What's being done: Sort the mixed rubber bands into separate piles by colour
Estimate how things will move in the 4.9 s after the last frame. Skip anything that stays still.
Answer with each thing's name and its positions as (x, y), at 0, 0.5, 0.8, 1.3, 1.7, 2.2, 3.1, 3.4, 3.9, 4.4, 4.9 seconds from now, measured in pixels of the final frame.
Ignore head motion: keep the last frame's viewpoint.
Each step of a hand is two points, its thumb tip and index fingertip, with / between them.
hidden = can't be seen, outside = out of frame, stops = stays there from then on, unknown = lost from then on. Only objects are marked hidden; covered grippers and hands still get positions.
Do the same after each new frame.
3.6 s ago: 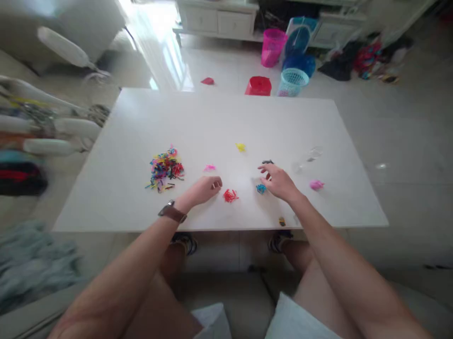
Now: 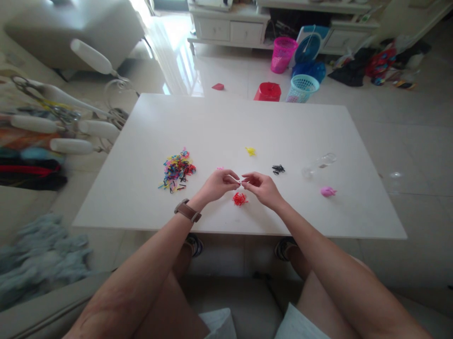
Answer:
black rubber band: (240, 183) (249, 177) (254, 174) (282, 167) hidden hidden hidden hidden hidden hidden hidden
red rubber band: hidden hidden hidden hidden hidden hidden hidden hidden hidden (193, 167) (238, 179)
left hand: (242, 187)/(239, 183) (239, 186)/(239, 188) (243, 194)/(246, 197) (226, 179)/(230, 181) (170, 162)/(172, 160) (176, 180)/(179, 174) (182, 170)/(183, 167) (183, 170)/(183, 168) (187, 173)/(189, 171) (195, 165)/(190, 162) (237, 179)/(234, 173)
right hand: (242, 184)/(241, 179) (250, 175)/(253, 175) (255, 173)/(257, 174) (281, 166)/(284, 169) (283, 167)/(285, 167) (275, 172)/(275, 171) (273, 175)/(272, 175) (271, 176)/(269, 176) (269, 178)/(268, 179) (267, 179)/(265, 180) (242, 181)/(239, 177)

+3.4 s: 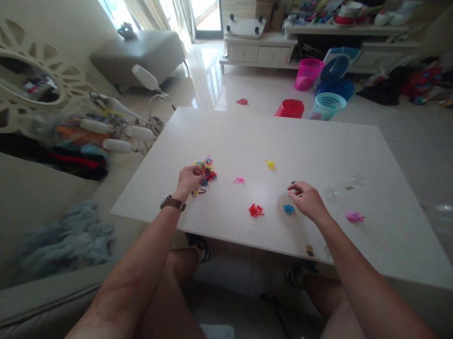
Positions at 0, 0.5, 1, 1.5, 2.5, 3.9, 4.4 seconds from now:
red rubber band: hidden hidden (215, 174) (256, 190) (251, 183) (257, 201) hidden
left hand: (205, 175)/(205, 173) (208, 179)/(210, 177) (217, 172)/(213, 169) (255, 190)/(254, 184) (252, 184)/(248, 185) (258, 190)/(262, 196) (259, 192)/(262, 196)
right hand: (290, 191)/(288, 191) (288, 193)/(286, 194) (285, 194)/(284, 195) (261, 193)/(259, 189) (265, 191)/(265, 185) (258, 202)/(254, 201) (260, 202)/(258, 204)

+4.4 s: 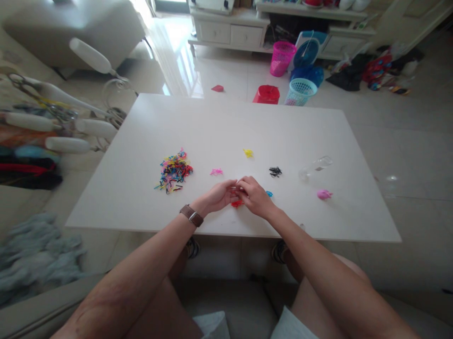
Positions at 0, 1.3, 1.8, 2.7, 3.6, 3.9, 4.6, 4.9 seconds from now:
left hand: (238, 182)/(241, 186) (235, 185)/(239, 180) (215, 173)/(219, 169) (164, 173)/(165, 170) (168, 176)/(169, 175) stops
right hand: (239, 192)/(237, 194) (240, 187)/(237, 189) (280, 173)/(279, 175) (270, 171)/(268, 169) (271, 175)/(268, 175) (270, 176)/(268, 176) (267, 178)/(265, 179) (268, 179)/(266, 180)

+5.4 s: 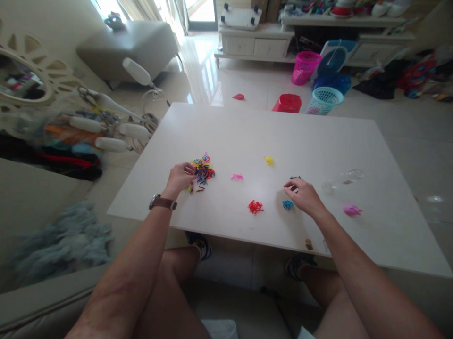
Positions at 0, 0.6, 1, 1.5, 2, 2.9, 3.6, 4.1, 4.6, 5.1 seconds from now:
black rubber band: hidden (252, 195) (265, 186) (304, 180) hidden hidden hidden hidden hidden hidden
left hand: (198, 177)/(195, 173) (253, 197)/(251, 190) (245, 195)/(245, 191) (203, 169)/(204, 168) (196, 182)/(194, 181) (199, 175)/(203, 171) (203, 177)/(205, 176) (204, 179)/(205, 179) (205, 180)/(206, 177) (204, 176)/(204, 177)
right hand: (286, 189)/(285, 189) (256, 199)/(253, 197) (272, 187)/(270, 190) (304, 179)/(305, 179) (299, 175)/(301, 170) (295, 181)/(295, 176) (292, 183)/(291, 178) (290, 184)/(289, 179) stops

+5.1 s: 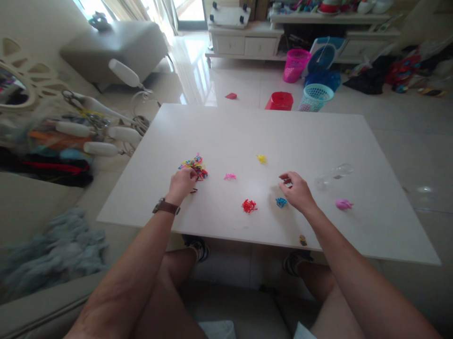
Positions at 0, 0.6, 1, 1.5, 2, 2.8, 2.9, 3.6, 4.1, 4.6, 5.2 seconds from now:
black rubber band: hidden hidden hidden hidden hidden (213, 180) (221, 181) (269, 177) (290, 174) hidden hidden
red rubber band: hidden hidden hidden hidden hidden (212, 176) (221, 176) (245, 183) (243, 187) (251, 190) (252, 204)
left hand: (196, 177)/(197, 178) (194, 175)/(195, 176) (196, 185)/(198, 185) (194, 183)/(196, 182) (198, 181)/(197, 180) (215, 177)/(209, 173) (223, 178)/(218, 174) (247, 186)/(240, 183) (244, 187)/(238, 185) (253, 191)/(247, 188) (249, 194)/(244, 189)

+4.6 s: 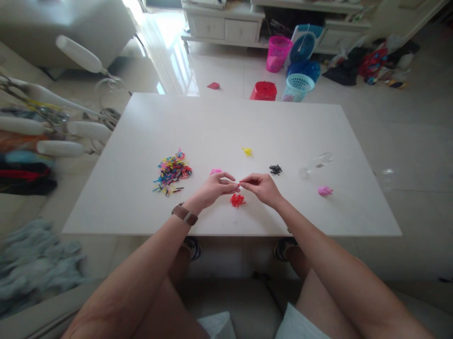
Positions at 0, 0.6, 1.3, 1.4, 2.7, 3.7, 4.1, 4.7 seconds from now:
red rubber band: (239, 185) (240, 198) hidden hidden hidden hidden hidden hidden
black rubber band: (178, 189) (178, 189) (178, 189) (178, 189) (185, 187) (272, 167) (273, 166) hidden
left hand: (240, 186)/(234, 182) (237, 189)/(231, 183) (235, 188)/(233, 185) (231, 186)/(230, 183) (190, 187)/(187, 188) (242, 190)/(238, 188) (238, 187)/(237, 185) (241, 187)/(239, 182)
right hand: (239, 186)/(239, 185) (243, 201)/(240, 203) (243, 195)/(241, 198) (242, 199)/(241, 202) (249, 196)/(244, 195) (273, 167)/(274, 167) (274, 164)/(273, 164) (239, 187)/(238, 188)

